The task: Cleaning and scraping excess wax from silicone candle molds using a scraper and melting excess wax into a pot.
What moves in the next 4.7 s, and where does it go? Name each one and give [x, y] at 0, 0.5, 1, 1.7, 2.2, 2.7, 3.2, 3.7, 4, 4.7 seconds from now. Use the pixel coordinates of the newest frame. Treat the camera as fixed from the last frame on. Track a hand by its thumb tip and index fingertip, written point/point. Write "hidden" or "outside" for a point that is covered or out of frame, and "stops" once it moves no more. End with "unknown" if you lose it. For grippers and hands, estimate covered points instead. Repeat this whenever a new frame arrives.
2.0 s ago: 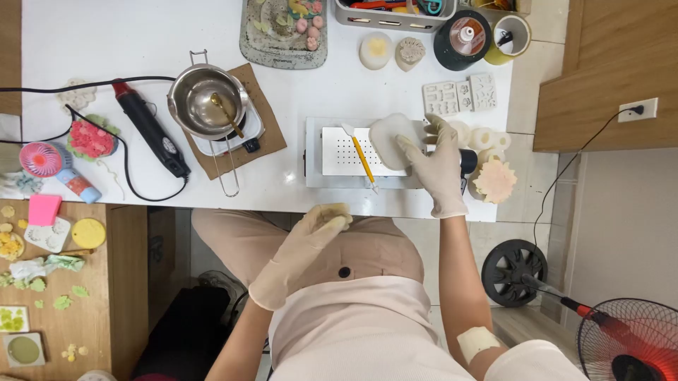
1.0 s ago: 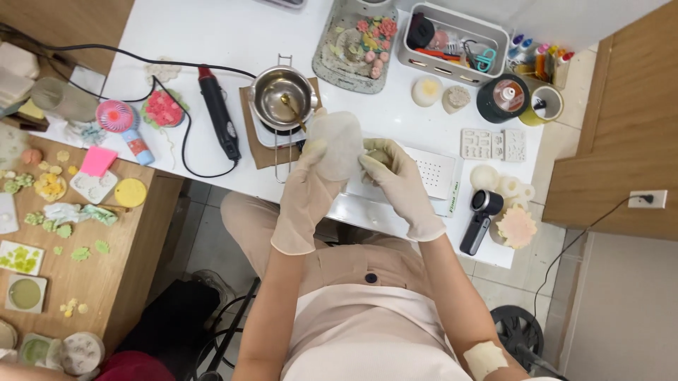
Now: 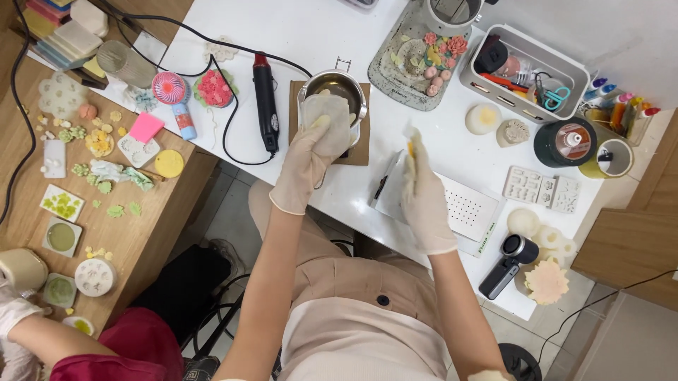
translucent silicone mold: [326, 125] [326, 110] [316, 111] [319, 111] [312, 111] [313, 113] [308, 112] [302, 99] [306, 100] [304, 104]
yellow-handled scraper: [411, 150] [355, 115] [349, 116] [348, 115] [351, 115] [351, 116] [350, 115] [341, 131] [341, 127] [336, 103]
left hand: [323, 118]/[327, 96] [323, 106]/[326, 91] [313, 106]/[316, 91] [317, 108]/[319, 93] [312, 101]/[313, 91] [315, 106]/[315, 95] [305, 101]/[307, 93] [301, 94]/[317, 85] [307, 98]/[320, 87] [306, 101]/[314, 91]
right hand: [409, 168]/[418, 132] [361, 128]/[355, 95] [356, 125]/[349, 94] [353, 123]/[348, 89] [351, 123]/[347, 95] [352, 122]/[349, 97] [353, 124]/[349, 99] [345, 141]/[339, 110] [346, 138]/[339, 109] [339, 109]/[333, 83]

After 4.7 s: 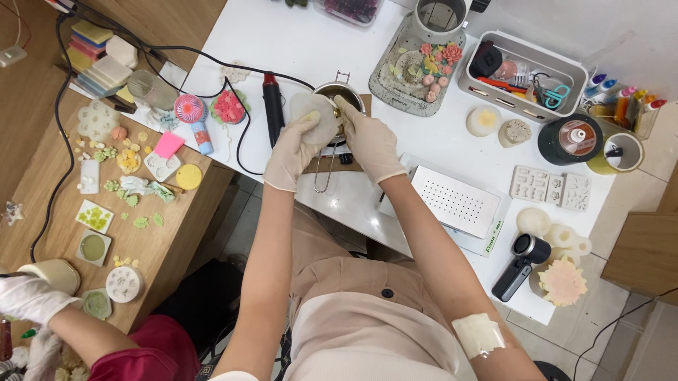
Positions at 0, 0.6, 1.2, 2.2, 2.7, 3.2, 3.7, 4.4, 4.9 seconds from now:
translucent silicone mold: [314, 120] [312, 114] [312, 109] [311, 112] [306, 112] [311, 165] [326, 168] [325, 167] [289, 148]
yellow-handled scraper: [341, 115] [346, 122] [348, 117] [349, 117] [358, 127] [363, 132] [370, 139] [367, 154] [354, 142]
left hand: [315, 116]/[323, 107] [309, 113]/[319, 103] [312, 108]/[325, 96] [307, 110]/[316, 101] [296, 104]/[310, 96] [298, 153]/[305, 147] [313, 155]/[323, 150] [311, 155]/[320, 150] [269, 137]/[282, 128]
right hand: [344, 121]/[338, 97] [351, 132]/[344, 108] [357, 129]/[348, 102] [349, 120]/[353, 117] [356, 124]/[356, 124] [363, 134]/[367, 125] [366, 142]/[367, 137] [364, 154]/[365, 148] [352, 148]/[347, 131]

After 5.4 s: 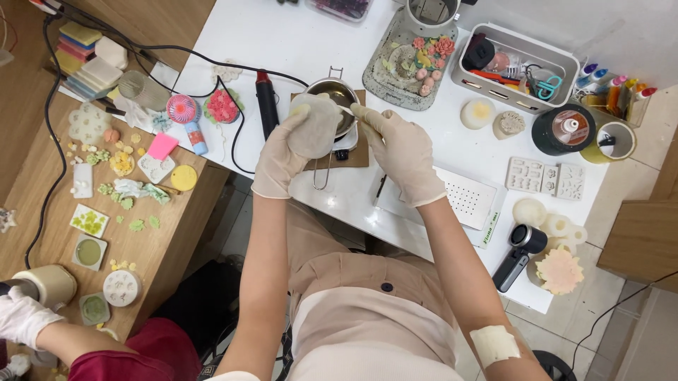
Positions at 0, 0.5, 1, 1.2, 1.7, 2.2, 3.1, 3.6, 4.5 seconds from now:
yellow-handled scraper: [363, 121] [367, 119] [363, 117] [362, 119] [357, 126] [360, 127] [357, 128] stops
left hand: [303, 111]/[320, 101] [313, 112]/[322, 98] [312, 113]/[322, 102] [312, 111]/[322, 100] [319, 114]/[326, 105] [317, 113]/[322, 106] stops
right hand: [363, 127]/[355, 107] [364, 124]/[358, 95] [366, 126]/[358, 101] [362, 125]/[353, 101] [355, 130]/[349, 104] [355, 131]/[348, 108] [354, 131]/[348, 107] [354, 132]/[349, 109] [352, 137]/[346, 115]

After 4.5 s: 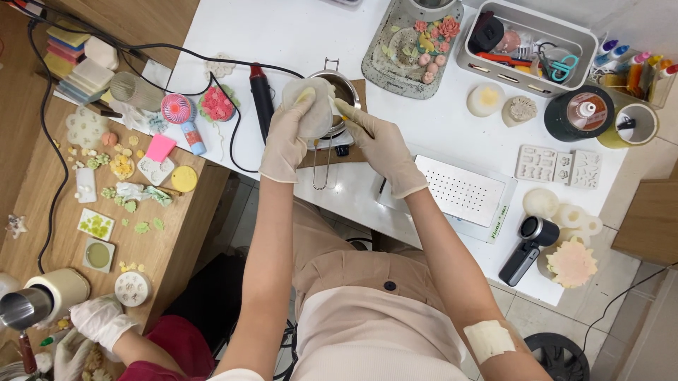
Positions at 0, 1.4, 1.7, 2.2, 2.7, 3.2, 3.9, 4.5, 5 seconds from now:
translucent silicone mold: [308, 107] [323, 81] [323, 81] [325, 79] [328, 83] [322, 83] [298, 96] [313, 100] [333, 129]
yellow-handled scraper: [349, 119] [359, 95] [359, 109] [362, 114] [363, 113] [360, 121] [361, 123] [364, 139] [389, 120]
left hand: [309, 93]/[312, 88] [328, 77]/[326, 71] [329, 76]/[327, 70] [332, 74]/[328, 67] [331, 75]/[328, 67] [327, 75]/[325, 67] [283, 83]/[298, 77] [309, 103]/[319, 91] [328, 138]/[324, 119]
right hand: [346, 125]/[339, 101] [362, 104]/[352, 82] [358, 113]/[345, 93] [363, 119]/[352, 99] [360, 115]/[348, 100] [362, 126]/[347, 112] [360, 127]/[355, 110] [348, 142]/[350, 119] [361, 133]/[366, 124]

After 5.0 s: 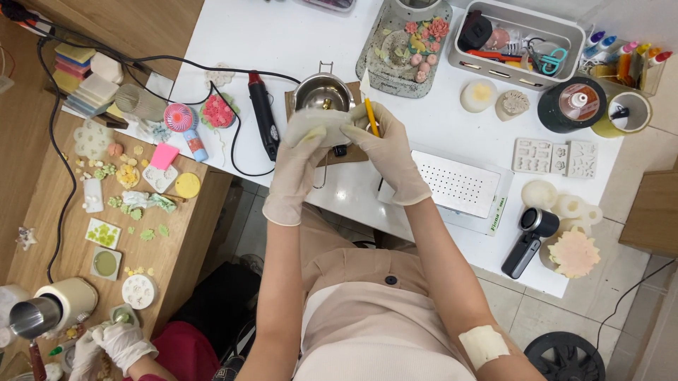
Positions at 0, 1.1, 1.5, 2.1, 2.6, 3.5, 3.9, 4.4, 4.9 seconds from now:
translucent silicone mold: [319, 127] [330, 144] [315, 130] [306, 130] [313, 129] [318, 131] [316, 128] [322, 130] [324, 131]
yellow-handled scraper: [371, 114] [359, 110] [341, 165] [343, 163] [344, 155] [346, 156] [346, 159] [344, 151] [342, 133]
left hand: [315, 136]/[311, 118] [306, 113]/[341, 109] [293, 106]/[309, 90] [288, 109]/[295, 90] [297, 106]/[311, 91] [302, 108]/[314, 93] [295, 107]/[312, 91] [305, 107]/[317, 92] [307, 111]/[317, 95]
right hand: [344, 128]/[350, 120] [351, 119]/[348, 100] [338, 168]/[327, 147] [341, 166]/[334, 144] [343, 157]/[336, 133] [346, 155]/[340, 135] [348, 161]/[343, 140] [345, 154]/[341, 135] [342, 135]/[337, 115]

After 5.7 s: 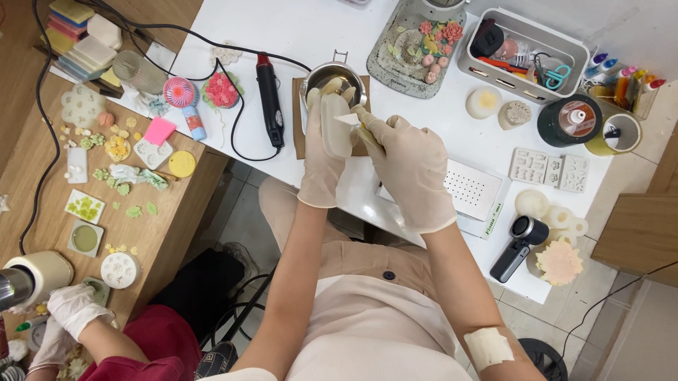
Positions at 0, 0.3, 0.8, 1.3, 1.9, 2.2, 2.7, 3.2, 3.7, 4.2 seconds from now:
translucent silicone mold: [335, 126] [335, 123] [348, 119] [352, 123] [356, 119] [357, 122] [358, 125] stops
yellow-handled scraper: [364, 130] [362, 151] [356, 155] [359, 148] [363, 153] [367, 150] [372, 149] [376, 158] [381, 159] [382, 154]
left hand: [313, 97]/[337, 85] [306, 94]/[334, 84] [318, 92]/[349, 76] [323, 92]/[355, 73] [326, 90]/[360, 70] [329, 93]/[363, 72] [335, 94]/[366, 77] [326, 95]/[353, 82] [332, 102]/[354, 86] [337, 100]/[358, 86]
right hand: [363, 132]/[359, 110] [363, 156]/[356, 134] [356, 158]/[360, 150] [358, 149]/[355, 133] [361, 154]/[368, 151] [364, 150]/[370, 147] [371, 153]/[375, 143] [374, 162]/[378, 155] [382, 161]/[386, 155] [384, 156]/[387, 151]

